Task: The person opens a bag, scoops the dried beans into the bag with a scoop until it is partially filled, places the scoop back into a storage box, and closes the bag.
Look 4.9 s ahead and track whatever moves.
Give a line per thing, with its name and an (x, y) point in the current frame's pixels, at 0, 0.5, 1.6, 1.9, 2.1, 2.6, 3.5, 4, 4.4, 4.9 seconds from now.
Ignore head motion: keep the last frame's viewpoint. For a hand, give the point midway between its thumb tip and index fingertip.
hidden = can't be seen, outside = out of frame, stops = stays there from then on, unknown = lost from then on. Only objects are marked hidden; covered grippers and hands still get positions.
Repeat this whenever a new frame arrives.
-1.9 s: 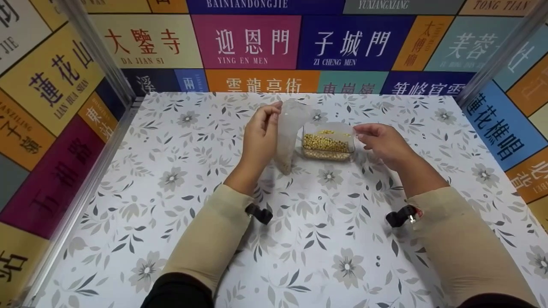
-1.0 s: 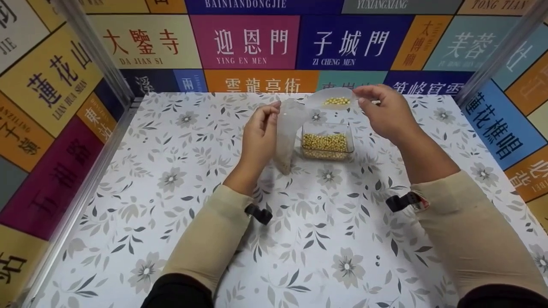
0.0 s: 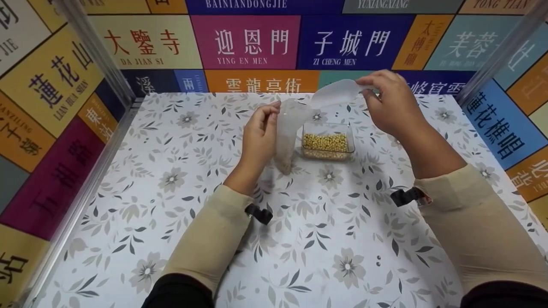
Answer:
translucent plastic scoop: (338, 92) (346, 114) (340, 140) (338, 141) (334, 143) (328, 143) (330, 141) (333, 137) (331, 134) (337, 106)
right hand: (364, 82) (372, 105) (359, 129) (356, 132) (353, 134) (348, 136) (350, 134) (361, 133) (362, 129) (365, 101)

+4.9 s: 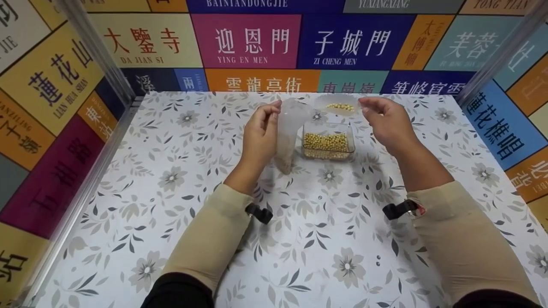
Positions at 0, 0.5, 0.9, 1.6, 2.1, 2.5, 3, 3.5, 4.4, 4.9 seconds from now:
translucent plastic scoop: (337, 105) (322, 97) (314, 98) (333, 96) (344, 113) (338, 125) (329, 131) (327, 141) (328, 137) (333, 133)
right hand: (365, 101) (348, 85) (341, 81) (361, 86) (371, 105) (363, 116) (352, 123) (349, 133) (352, 131) (360, 130)

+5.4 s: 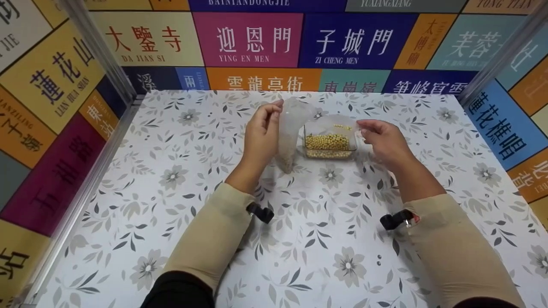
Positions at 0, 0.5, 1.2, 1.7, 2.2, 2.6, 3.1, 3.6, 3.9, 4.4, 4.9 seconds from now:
translucent plastic scoop: (335, 125) (332, 103) (324, 95) (346, 96) (349, 126) (345, 135) (340, 140) (329, 141) (326, 142) (326, 142) (330, 136)
right hand: (365, 122) (362, 99) (352, 82) (375, 89) (373, 115) (367, 123) (358, 130) (350, 135) (350, 136) (349, 135) (360, 132)

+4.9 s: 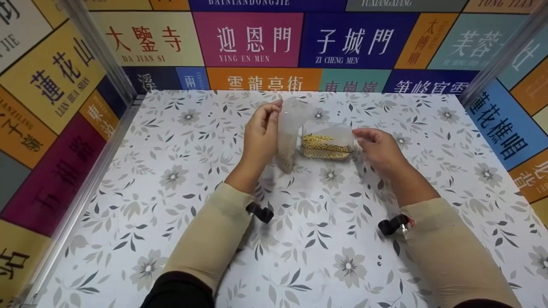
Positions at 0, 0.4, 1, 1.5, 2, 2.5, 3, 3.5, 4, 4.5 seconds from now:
translucent plastic scoop: (330, 136) (332, 133) (345, 92) (330, 97) (334, 96) (342, 110) (330, 125) (329, 131) (326, 134) (327, 139)
right hand: (360, 132) (363, 128) (374, 86) (359, 82) (364, 84) (370, 103) (362, 120) (357, 126) (349, 129) (353, 129)

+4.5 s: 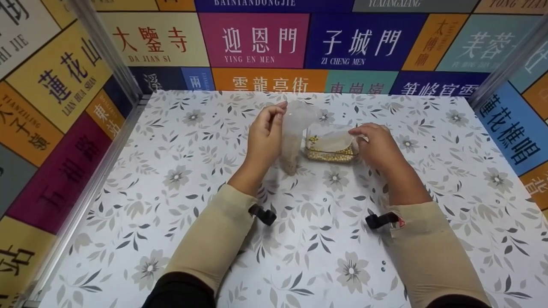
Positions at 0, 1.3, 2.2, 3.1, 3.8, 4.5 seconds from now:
translucent plastic scoop: (331, 141) (327, 144) (332, 134) (344, 98) (339, 92) (352, 112)
right hand: (358, 132) (350, 136) (364, 128) (376, 89) (370, 79) (381, 101)

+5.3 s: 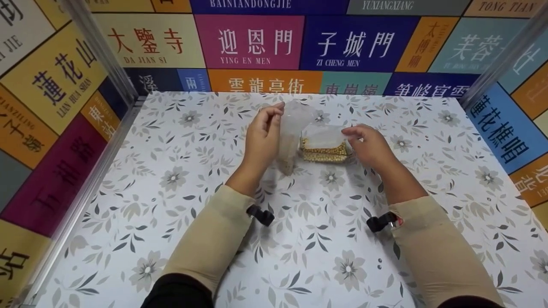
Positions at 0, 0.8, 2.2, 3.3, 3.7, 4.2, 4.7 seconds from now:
translucent plastic bag: (291, 137) (291, 137) (268, 140) (267, 141) (269, 144) stops
left hand: (286, 112) (286, 112) (256, 108) (260, 110) (254, 111) (257, 115) (258, 116)
right hand: (352, 131) (349, 127) (289, 119) (282, 121) (292, 118) stops

